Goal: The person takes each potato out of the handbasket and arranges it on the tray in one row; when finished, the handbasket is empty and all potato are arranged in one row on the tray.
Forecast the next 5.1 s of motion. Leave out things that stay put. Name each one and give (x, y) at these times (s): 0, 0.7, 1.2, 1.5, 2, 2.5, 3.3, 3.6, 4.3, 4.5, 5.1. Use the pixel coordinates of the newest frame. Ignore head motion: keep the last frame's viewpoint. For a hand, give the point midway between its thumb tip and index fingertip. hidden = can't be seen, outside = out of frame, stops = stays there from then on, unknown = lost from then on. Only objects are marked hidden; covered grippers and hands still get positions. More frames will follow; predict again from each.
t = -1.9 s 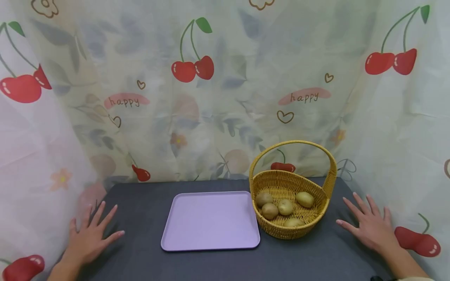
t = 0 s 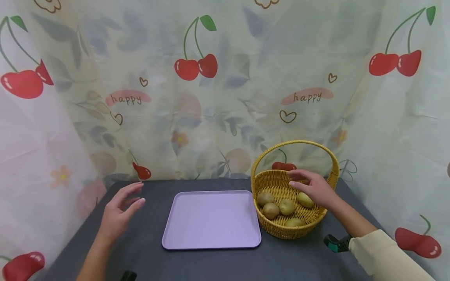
yellow-brown potato: (265, 199) (265, 199) (265, 199) (264, 199) (264, 198) (270, 195) (268, 195) (254, 201) (209, 216) (200, 220) (178, 225)
left hand: (146, 191) (167, 205) (174, 216) (174, 222) (173, 225) stops
right hand: (286, 177) (268, 185) (261, 192) (259, 196) (260, 196) (262, 188) (262, 192) (250, 198) (206, 214) (198, 217) (176, 221)

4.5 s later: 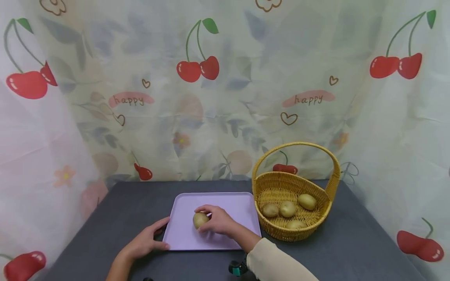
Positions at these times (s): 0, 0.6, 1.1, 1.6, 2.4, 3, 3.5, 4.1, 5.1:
yellow-brown potato: (201, 221) (179, 226) (175, 225) stops
right hand: (198, 218) (177, 222) (174, 222) (183, 220) (221, 213) (261, 187) (273, 183) (276, 195) (277, 200)

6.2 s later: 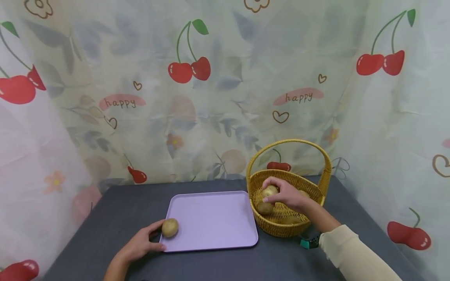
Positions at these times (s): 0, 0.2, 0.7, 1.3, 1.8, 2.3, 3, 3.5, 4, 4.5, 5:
pale yellow potato: (270, 193) (262, 196) (239, 203) (219, 215) (207, 218) (195, 222) (185, 226) stops
right hand: (262, 193) (254, 197) (232, 204) (213, 217) (203, 218) (190, 220) (182, 223) (182, 222) (196, 216) (225, 212) (257, 193)

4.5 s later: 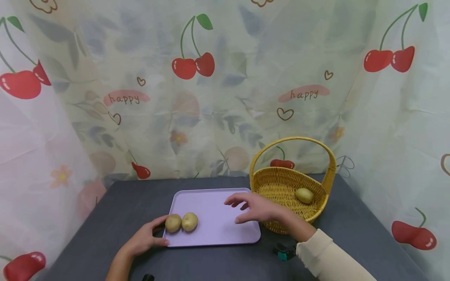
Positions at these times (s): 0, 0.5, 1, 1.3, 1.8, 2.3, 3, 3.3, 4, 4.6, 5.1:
round brown potato: (268, 205) (268, 205) (268, 205) (268, 205) (267, 198) (263, 196) (225, 207) (216, 212) (206, 221) stops
right hand: (228, 209) (260, 190) (263, 191) (262, 202) (264, 196) (259, 195) (223, 205) (214, 209) (205, 217) (222, 205) (249, 196)

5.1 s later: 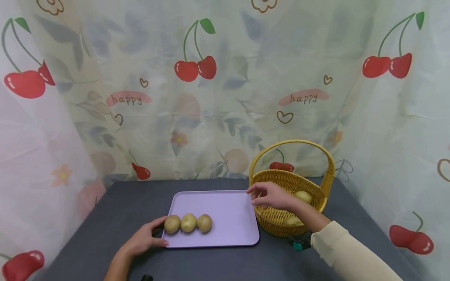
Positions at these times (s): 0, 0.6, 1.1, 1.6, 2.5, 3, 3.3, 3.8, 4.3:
elongated yellow potato: (292, 222) (292, 222) (292, 220) (285, 218) (264, 199) (239, 203) (229, 211) (220, 222) (219, 222)
right hand: (248, 197) (273, 208) (278, 219) (278, 217) (255, 193) (234, 201) (224, 208) (216, 216) (214, 216)

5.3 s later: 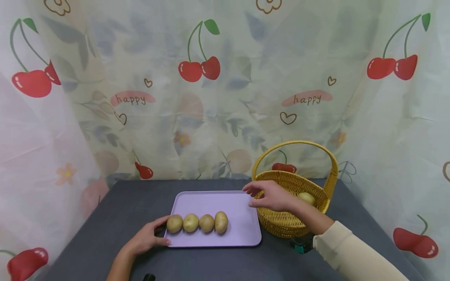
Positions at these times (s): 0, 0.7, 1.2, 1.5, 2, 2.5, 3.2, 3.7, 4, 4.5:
oval yellow potato: (306, 199) (306, 199) (306, 199) (306, 202) (301, 203) (290, 196) (268, 199) (244, 211) (235, 217) (236, 220)
right hand: (245, 196) (276, 183) (286, 187) (289, 196) (292, 203) (282, 196) (261, 197) (239, 208) (229, 214) (230, 215)

